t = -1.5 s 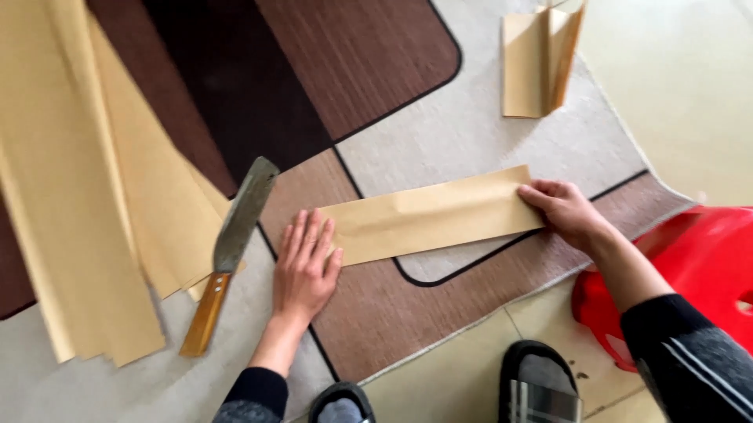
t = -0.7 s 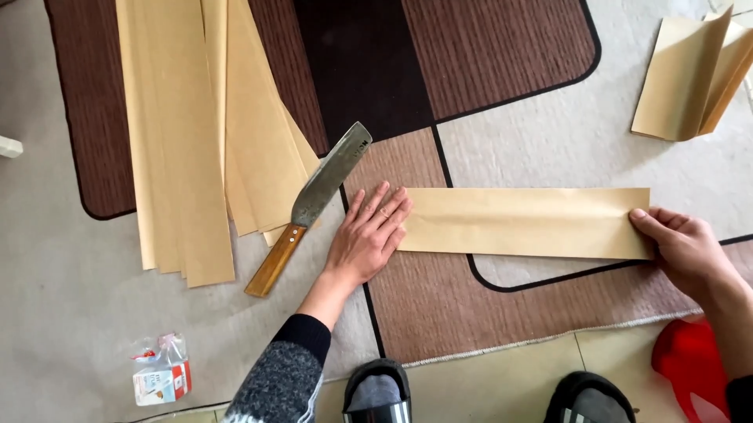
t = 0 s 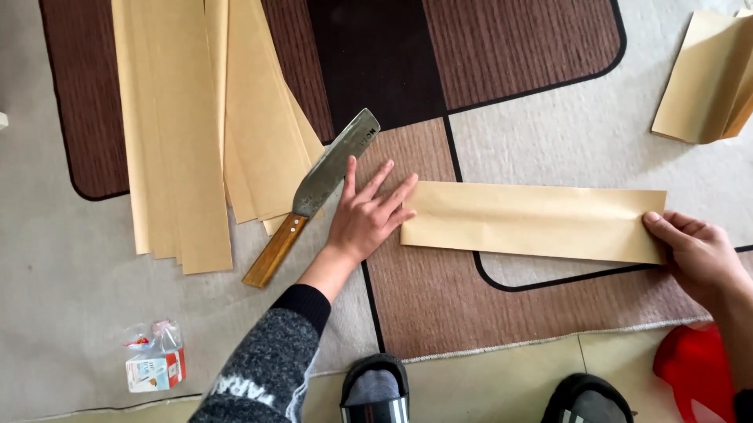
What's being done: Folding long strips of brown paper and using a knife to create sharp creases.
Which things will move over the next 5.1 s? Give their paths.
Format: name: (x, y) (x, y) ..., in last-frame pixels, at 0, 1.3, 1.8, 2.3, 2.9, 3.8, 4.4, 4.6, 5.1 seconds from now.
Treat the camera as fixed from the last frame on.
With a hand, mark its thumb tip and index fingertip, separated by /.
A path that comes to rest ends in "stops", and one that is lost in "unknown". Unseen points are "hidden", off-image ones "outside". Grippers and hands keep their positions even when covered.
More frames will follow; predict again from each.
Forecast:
knife with wooden handle: (309, 196) (309, 196) (309, 196) (309, 196) (309, 196) (326, 167) (391, 145) stops
brown paper strip: (533, 221) (542, 216) (528, 260) (596, 270) (577, 268) (594, 249) (631, 231) stops
left hand: (417, 209)/(416, 174) (417, 217)/(422, 185) (417, 212)/(430, 188) (451, 139)/(443, 146) (431, 146)/(434, 161) (309, 210)/(298, 183) (360, 179)/(343, 151) (361, 177)/(345, 147) (360, 177)/(344, 145)
right hand: (655, 216)/(641, 221) (488, 202)/(505, 165) (482, 215)/(488, 209) (522, 209)/(537, 207) (504, 218)/(529, 230) (580, 176)/(576, 181) (649, 153)/(630, 155) (652, 151)/(629, 152) (644, 151)/(627, 152)

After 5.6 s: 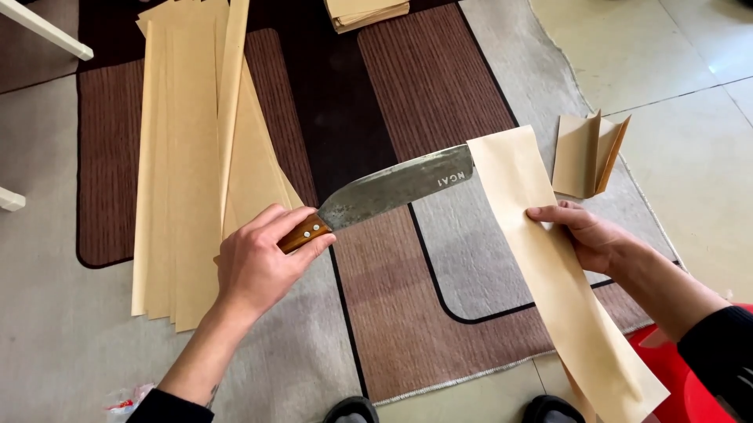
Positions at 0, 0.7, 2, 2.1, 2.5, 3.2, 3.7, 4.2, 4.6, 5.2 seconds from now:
knife with wooden handle: (352, 206) (377, 204) (358, 221) (361, 221) (377, 217) (272, 213) (266, 242) stops
brown paper strip: (553, 273) (493, 286) (521, 295) (519, 296) (508, 295) (515, 297) (478, 280) (341, 156) (386, 202) (407, 253)
left hand: (328, 240)/(314, 216) (365, 236)/(349, 208) (339, 253)/(326, 225) (342, 253)/(328, 227) (360, 246)/(349, 218) (272, 243)/(251, 236) (396, 235)/(387, 235) (325, 167)/(328, 190) (398, 229)/(406, 189) (357, 237)/(368, 261)
right hand: (534, 213)/(530, 218) (468, 242)/(486, 257) (489, 248)/(504, 259) (488, 248)/(503, 260) (471, 256)/(487, 265) (476, 255)/(485, 254) (440, 235)/(453, 230) (516, 214)/(537, 201) (528, 188)/(469, 201) (486, 259)/(492, 281)

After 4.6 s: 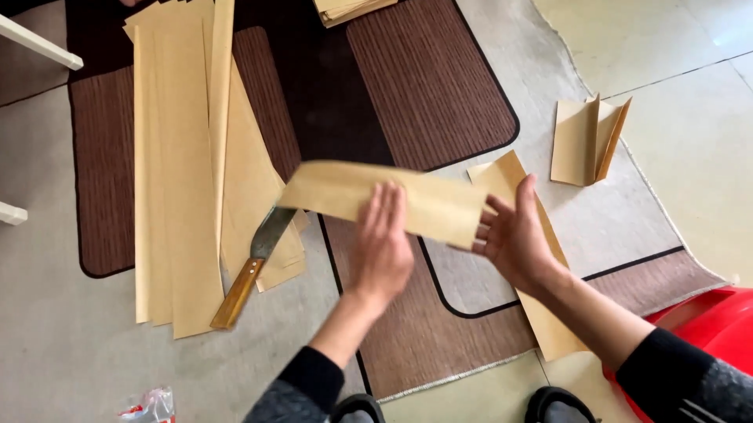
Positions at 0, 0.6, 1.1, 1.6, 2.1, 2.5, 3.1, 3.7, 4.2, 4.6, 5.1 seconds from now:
brown paper strip: (382, 200) (408, 248) (420, 261) (418, 272) stops
left hand: (395, 226)/(403, 185) (356, 234)/(370, 257) (366, 246)/(363, 211) (442, 310)/(425, 257) (391, 282)/(388, 251) (387, 283)/(386, 253) (385, 281)/(387, 253) (374, 260)/(380, 252) (377, 254)/(380, 237) (383, 274)/(382, 246) (380, 301)/(385, 254)
right hand: (528, 178)/(468, 193) (489, 250)/(495, 272) (458, 256)/(463, 269) (454, 260)/(454, 281) (456, 266)/(459, 279) (461, 268)/(461, 280) stops

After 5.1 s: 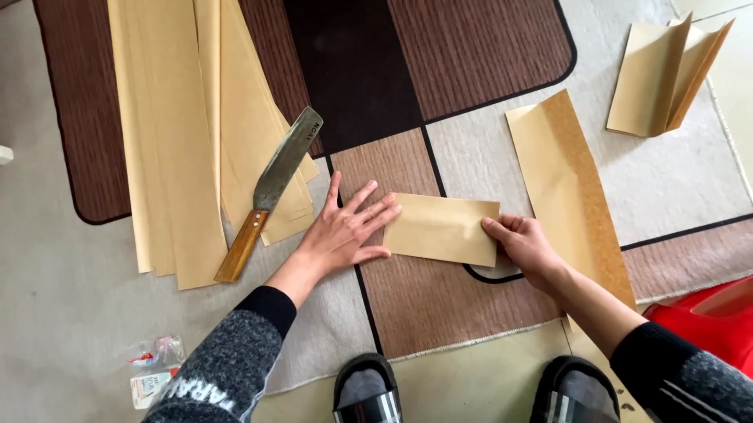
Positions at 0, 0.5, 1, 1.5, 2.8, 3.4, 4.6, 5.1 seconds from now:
knife with wooden handle: (267, 194) (267, 194) (267, 194) (267, 194) (331, 183) (353, 187) (353, 185) (393, 180)
brown paper strip: (440, 229) (439, 229) (445, 208) (444, 255) (520, 177) (524, 175) (519, 176) (469, 202)
left hand: (392, 254)/(400, 204) (389, 231)/(396, 200) (395, 193)/(392, 189) (413, 210)/(407, 223) (320, 215)/(304, 197) (339, 219)/(326, 198) (340, 215)/(327, 194) (381, 204)/(364, 180)
right hand: (486, 221)/(487, 238) (486, 221)/(486, 237) (493, 204)/(488, 219) (458, 266)/(471, 271) (539, 193)/(538, 199) (542, 192)/(541, 197) (534, 195)/(537, 199) (477, 221)/(492, 226)

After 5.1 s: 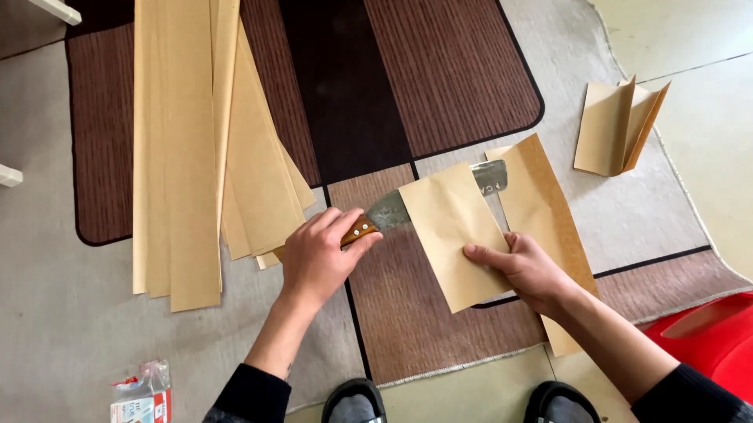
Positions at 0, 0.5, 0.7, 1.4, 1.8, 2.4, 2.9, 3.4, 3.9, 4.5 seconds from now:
knife with wooden handle: (389, 213) (376, 216) (360, 223) (366, 218) (314, 193) (291, 231) stops
brown paper strip: (456, 236) (469, 232) (472, 236) (457, 248) (457, 256) (443, 239) (374, 184) (432, 236) (417, 240) (430, 251)
small brown paper piece: hidden hidden hidden hidden hidden hidden (451, 226) (442, 228) (420, 238) (432, 249)
left hand: (377, 237)/(361, 215) (364, 243)/(349, 219) (351, 248)/(335, 223) (354, 244)/(339, 218) (308, 226)/(289, 207) (384, 246)/(365, 226) (363, 208)/(377, 197) (380, 247)/(423, 222) (407, 232)/(399, 245) (418, 242)/(409, 253)
right hand: (465, 253)/(478, 258) (478, 249)/(489, 257) (481, 249)/(491, 257) (469, 258)/(481, 263) (470, 269)/(481, 272) (451, 258)/(468, 257) (473, 234)/(463, 245) (475, 240)/(454, 245) (457, 251)/(446, 262) (446, 248)/(452, 259)

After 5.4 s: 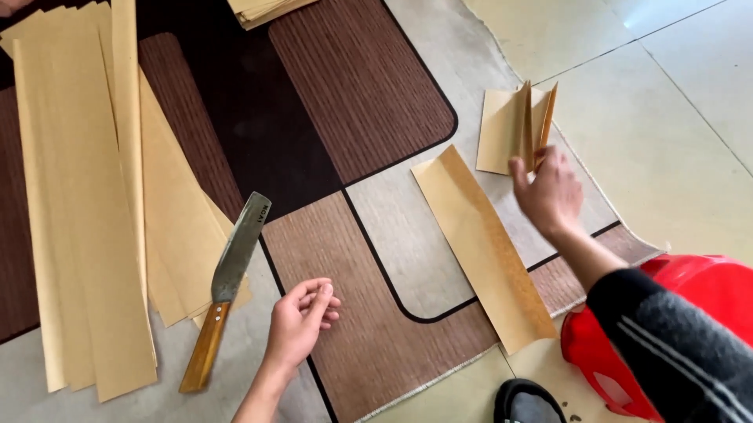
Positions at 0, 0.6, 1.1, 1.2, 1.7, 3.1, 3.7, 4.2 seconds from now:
brown paper strip: (526, 127) (513, 136) stops
long brown paper strip: (484, 248) (401, 275) (334, 261) (337, 257) (373, 278) stops
left hand: (326, 292)/(332, 286) (351, 246)/(339, 244) (270, 250)/(280, 257) (273, 252)/(280, 254) (381, 300)/(383, 258) (342, 292)/(340, 260) stops
right hand: (513, 161)/(537, 162) (407, 262)/(414, 269) (428, 267)/(429, 275) (427, 256)/(430, 265) (421, 258)/(417, 274) (421, 269)/(422, 281) stops

